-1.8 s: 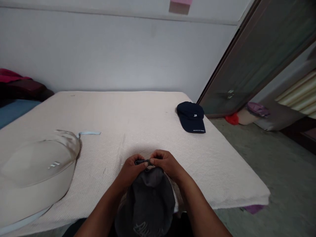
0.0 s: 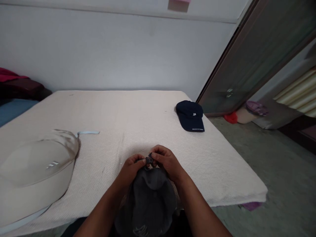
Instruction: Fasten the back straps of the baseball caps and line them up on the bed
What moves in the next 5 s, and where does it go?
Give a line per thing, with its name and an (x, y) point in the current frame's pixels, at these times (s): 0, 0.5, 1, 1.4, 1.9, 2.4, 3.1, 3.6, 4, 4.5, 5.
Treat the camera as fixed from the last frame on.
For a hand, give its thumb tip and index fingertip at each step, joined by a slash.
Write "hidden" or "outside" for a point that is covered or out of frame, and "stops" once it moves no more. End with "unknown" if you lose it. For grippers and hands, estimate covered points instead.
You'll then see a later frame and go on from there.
left hand: (148, 159)/(147, 162) (148, 161)/(147, 162) (149, 164)/(149, 164) (149, 164)/(149, 159) (147, 163)/(147, 163) (146, 164)/(146, 164) (146, 161)/(144, 163) (147, 163)/(145, 163) (147, 162)/(146, 167) (147, 162)/(147, 164) (149, 167)/(150, 167)
right hand: (152, 154)/(153, 155) (150, 160)/(151, 161) (152, 162)/(152, 163) (151, 161)/(151, 162) (149, 160)/(150, 163) (147, 160)/(148, 162) (148, 158)/(148, 160) (150, 158)/(148, 160) (151, 155)/(149, 156) (150, 159)/(149, 155) (152, 167)/(148, 164)

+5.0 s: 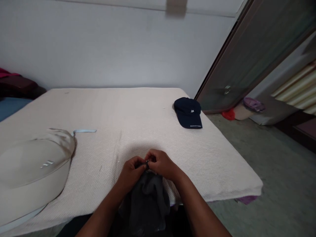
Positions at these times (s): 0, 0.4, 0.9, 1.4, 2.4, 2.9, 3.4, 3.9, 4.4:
gray "Always" baseball cap: (147, 203) (148, 204) (148, 204) (148, 204) (141, 194) (143, 194) (145, 199) (143, 214) (143, 219)
left hand: (147, 165)/(148, 164) (149, 165)/(146, 164) (149, 165)/(146, 165) (148, 165)/(147, 164) (126, 150)/(127, 146) (133, 153)/(135, 149) (136, 152)/(138, 147) (138, 161)/(139, 156) (143, 174)/(145, 171)
right hand: (149, 164)/(146, 162) (150, 164)/(147, 161) (151, 164)/(148, 161) (152, 163)/(148, 162) (149, 157)/(148, 159) (158, 142)/(154, 148) (156, 146)/(153, 147) (142, 170)/(141, 176) (141, 172)/(136, 168)

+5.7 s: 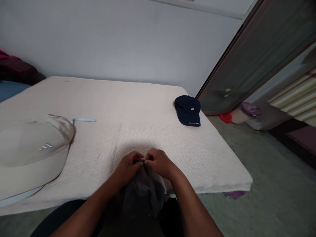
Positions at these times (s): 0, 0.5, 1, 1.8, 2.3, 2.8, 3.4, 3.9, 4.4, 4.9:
left hand: (143, 163)/(145, 159) (144, 162)/(143, 161) (144, 160)/(141, 159) (145, 159)/(141, 159) (145, 160)/(143, 161) (143, 160)/(141, 162) (144, 161)/(142, 163) (144, 167)/(141, 167) (143, 163)/(143, 165) (142, 165)/(145, 163)
right hand: (148, 162)/(148, 163) (147, 160)/(147, 162) (147, 158)/(146, 159) (147, 160)/(145, 159) (146, 160)/(145, 159) (145, 158)/(144, 157) (146, 167)/(143, 161) (145, 171)/(143, 164) (145, 168)/(146, 162) (145, 166)/(146, 161)

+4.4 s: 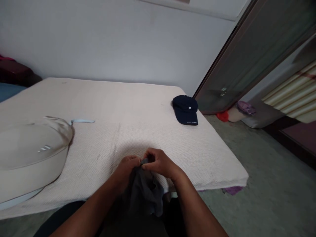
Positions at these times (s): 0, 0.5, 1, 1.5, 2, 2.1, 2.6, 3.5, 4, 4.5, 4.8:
gray "Always" baseball cap: (143, 200) (144, 198) (147, 196) (145, 195) (154, 182) (154, 181) (152, 179) (151, 181) (147, 174) (123, 151) (124, 152)
left hand: (143, 163)/(142, 165) (142, 164)/(145, 162) (142, 162)/(142, 157) (137, 150)/(135, 158) (142, 154)/(148, 153) (140, 152)/(147, 151) (131, 145)/(137, 146) (137, 149)/(142, 152) (137, 154)/(140, 151) (114, 139)/(115, 138) (111, 139)/(112, 137)
right hand: (144, 167)/(145, 161) (144, 166)/(146, 160) (153, 158)/(153, 154) (152, 157)/(149, 155) (165, 138)/(164, 139) (165, 138)/(164, 139) (164, 137)/(163, 139) (163, 137)/(162, 139) (163, 136)/(161, 139) (155, 147)/(154, 144) (156, 152)/(154, 148)

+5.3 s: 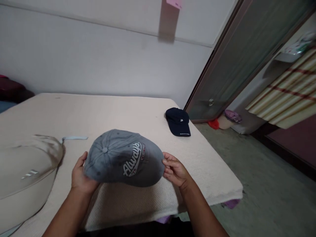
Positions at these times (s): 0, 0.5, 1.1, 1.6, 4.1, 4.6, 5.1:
gray "Always" baseball cap: (124, 159) (143, 141) (154, 122) stops
beige baseball cap: (24, 182) (24, 182) (24, 182) (24, 182) (113, 180) (132, 191) (138, 196)
left hand: (93, 155)/(97, 151) (99, 154)/(101, 151) (120, 159)/(122, 157) (110, 159)/(111, 157) (91, 167)/(93, 170) (116, 160)/(125, 162) (125, 174)/(131, 168)
right hand: (164, 161)/(163, 159) (167, 146)/(168, 145) (164, 130)/(169, 133) (154, 141)/(156, 143) (147, 146)/(145, 150) (148, 159)/(146, 150) (161, 153)/(155, 147)

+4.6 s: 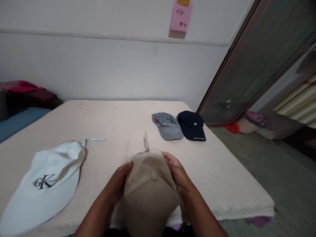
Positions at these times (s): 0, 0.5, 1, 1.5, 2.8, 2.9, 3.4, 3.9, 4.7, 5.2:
beige baseball cap: (150, 192) (157, 195) (158, 195) (155, 197) (157, 204) (157, 203) (156, 206) (156, 208) stops
left hand: (134, 161)/(141, 164) (142, 175)/(147, 169) (146, 170)/(151, 164) (145, 165)/(151, 164) (152, 170)/(154, 170) (151, 170)/(154, 171) (150, 170)/(152, 174) (152, 174)/(153, 180) stops
right hand: (164, 162)/(161, 153) (176, 157)/(169, 150) (177, 151)/(173, 146) (163, 163)/(161, 161) (158, 165)/(159, 168) (158, 166)/(159, 168) (157, 169)/(159, 171) (158, 173)/(160, 174) stops

